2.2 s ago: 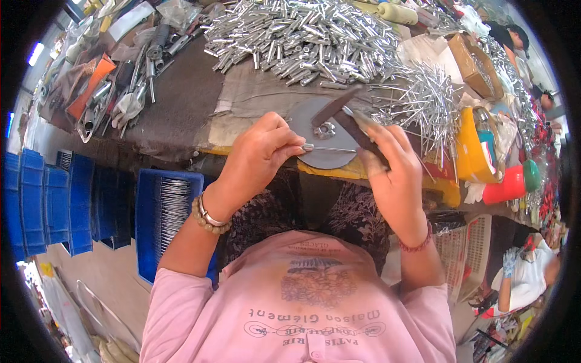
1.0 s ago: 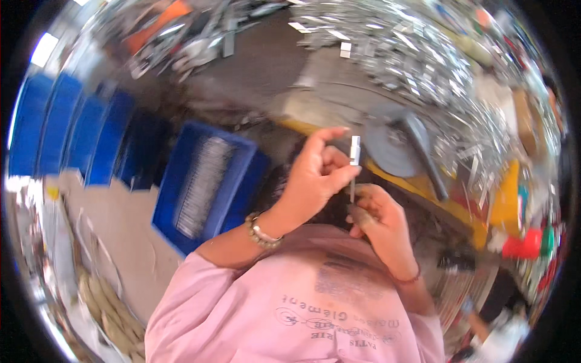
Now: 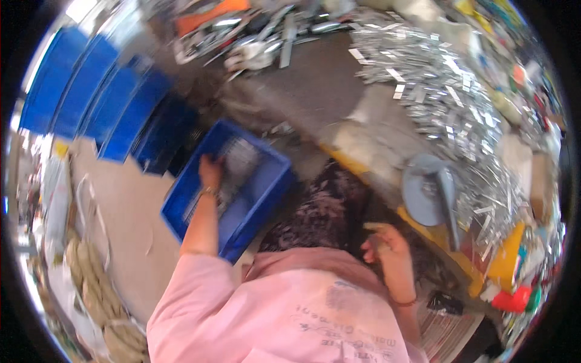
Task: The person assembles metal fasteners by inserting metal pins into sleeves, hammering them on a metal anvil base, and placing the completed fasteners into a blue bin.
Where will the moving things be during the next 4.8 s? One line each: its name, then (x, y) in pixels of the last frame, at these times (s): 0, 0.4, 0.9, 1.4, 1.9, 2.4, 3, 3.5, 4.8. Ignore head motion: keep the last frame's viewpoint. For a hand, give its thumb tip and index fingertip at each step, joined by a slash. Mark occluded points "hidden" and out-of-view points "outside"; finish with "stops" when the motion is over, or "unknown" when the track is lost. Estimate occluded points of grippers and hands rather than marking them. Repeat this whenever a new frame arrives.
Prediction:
metal sleeve: hidden hidden (408, 102) (401, 179) (405, 190) (401, 192) (403, 194) (404, 194) (393, 186)
thin metal pin: hidden hidden hidden (469, 245) (420, 211) (421, 209) (421, 206) (417, 204) (409, 199)
left hand: (222, 158)/(210, 154) (303, 84)/(306, 72) (406, 116)/(413, 101) (392, 180)/(402, 175) (397, 192)/(405, 185) (396, 194)/(401, 187) (395, 196)/(401, 189) (395, 196)/(403, 190) (383, 185)/(391, 182)
right hand: (373, 238)/(367, 227) (366, 240)/(360, 226) (398, 266)/(400, 250) (466, 259)/(478, 246) (430, 224)/(432, 219) (433, 224)/(433, 223) (434, 217)/(434, 219) (430, 211)/(427, 211) (445, 228)/(453, 221)

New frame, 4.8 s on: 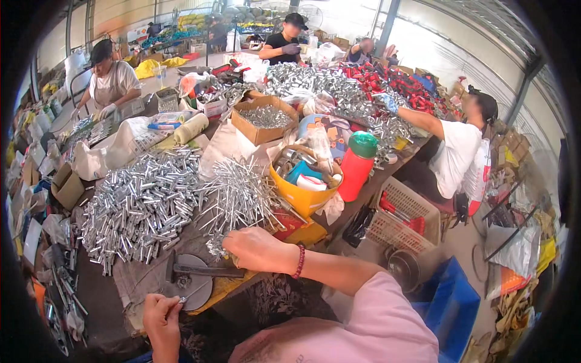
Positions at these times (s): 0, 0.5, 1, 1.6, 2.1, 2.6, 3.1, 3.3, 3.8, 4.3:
hammer with dark handle: (202, 270) (202, 270) (202, 270) (202, 270) (202, 270) (191, 264) (206, 273) (198, 281) (195, 287) (196, 286)
right hand: (239, 259)/(236, 249) (241, 248)/(240, 240) (210, 263)/(207, 255) (192, 289)/(163, 274) (191, 297)/(160, 290) (211, 267)/(192, 258) (230, 280)/(206, 269) (226, 286)/(202, 277) (224, 290)/(199, 284) (223, 288)/(197, 280)

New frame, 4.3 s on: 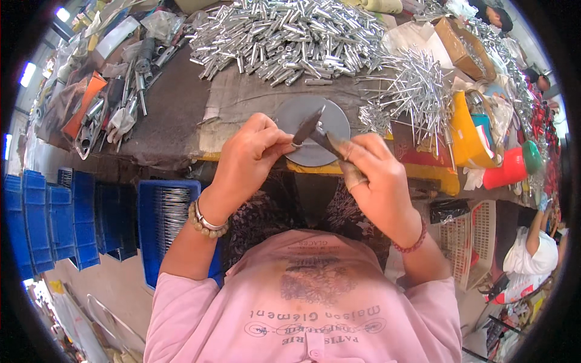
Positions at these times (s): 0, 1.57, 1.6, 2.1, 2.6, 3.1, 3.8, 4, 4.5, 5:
hammer with dark handle: (325, 142) (343, 125) stops
metal sleeve: (294, 143) (174, 202) (173, 208) hidden hidden hidden hidden hidden hidden hidden
left hand: (288, 149)/(287, 140) (183, 206)/(172, 201) (179, 212)/(169, 209) (170, 214)/(166, 215) (133, 143)/(130, 141) (217, 79)/(210, 69) (209, 51)/(197, 43) (215, 58)/(208, 49) (270, 93)/(269, 85) (209, 69)/(197, 61)
right hand: (350, 166)/(335, 137) (303, 203)/(299, 196) (302, 202)/(299, 198) (303, 199)/(297, 191) (297, 207)/(284, 199) (311, 208)/(301, 199) (306, 210)/(297, 201) stops

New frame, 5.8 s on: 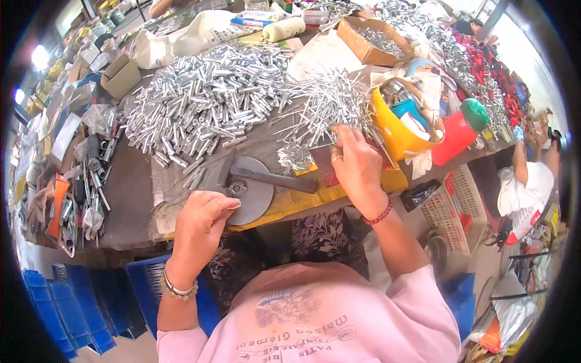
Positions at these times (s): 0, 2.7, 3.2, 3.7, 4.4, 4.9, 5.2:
metal sleeve: (234, 205) (223, 200) (223, 200) (223, 200) (231, 203) stops
thin metal pin: hidden (410, 229) (390, 227) (375, 226) (285, 209) (252, 202) (248, 203)
right hand: (336, 149)/(335, 129) (425, 255)/(419, 208) (483, 300)/(468, 298) (424, 231)/(418, 224) (267, 192)/(250, 178) (270, 201)/(263, 200) (266, 202)/(264, 202)

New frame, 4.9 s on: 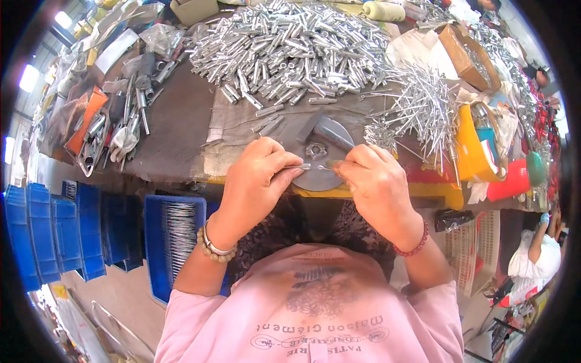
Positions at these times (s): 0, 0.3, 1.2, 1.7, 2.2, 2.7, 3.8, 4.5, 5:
hammer with dark handle: (336, 137) (336, 137) (336, 137) (336, 137) (336, 137) (336, 137) (339, 138) (354, 161) (355, 154)
right hand: (347, 174)/(340, 170) (340, 173)/(340, 172) (386, 155)/(385, 151) (398, 155)/(401, 150) (404, 152)/(406, 147) (316, 159)/(307, 140) (360, 157)/(351, 135) (369, 189)/(359, 171) (372, 181)/(363, 149)

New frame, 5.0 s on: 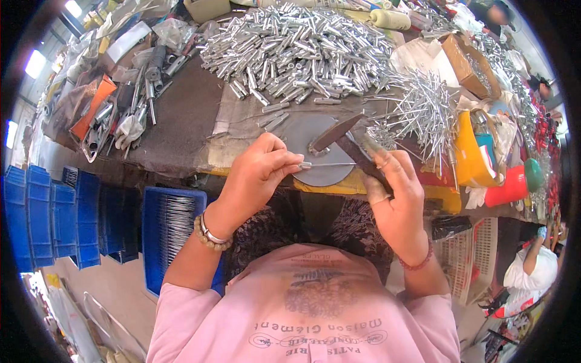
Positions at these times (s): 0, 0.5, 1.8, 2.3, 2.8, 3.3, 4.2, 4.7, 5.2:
hammer with dark handle: (356, 152) (339, 161) (345, 147) stops
metal sleeve: (304, 165) (304, 166) (307, 176) (234, 177) (173, 226) hidden hidden hidden hidden
thin metal pin: (332, 164) (324, 166) (315, 211) (254, 212) hidden hidden hidden hidden hidden
metal sleeve: hidden hidden hidden hidden hidden hidden (266, 112) (299, 166) (304, 167)
thin metal pin: hidden hidden hidden hidden hidden hidden (400, 146) (349, 169) (323, 169)
left hand: (294, 171)/(299, 159) (294, 171)/(297, 161) (293, 189)/(288, 161) (237, 193)/(225, 174) (177, 227)/(169, 226) (154, 207)/(151, 209) (268, 123)/(268, 102) (295, 173)/(295, 162) (294, 173)/(297, 162)
right hand: (371, 179)/(364, 147) (364, 193)/(347, 170) (317, 224)/(312, 214) (339, 199)/(336, 187) (346, 187)/(343, 175) (336, 195)/(329, 187) (410, 159)/(406, 143) (355, 174)/(354, 166) (342, 177)/(341, 177)

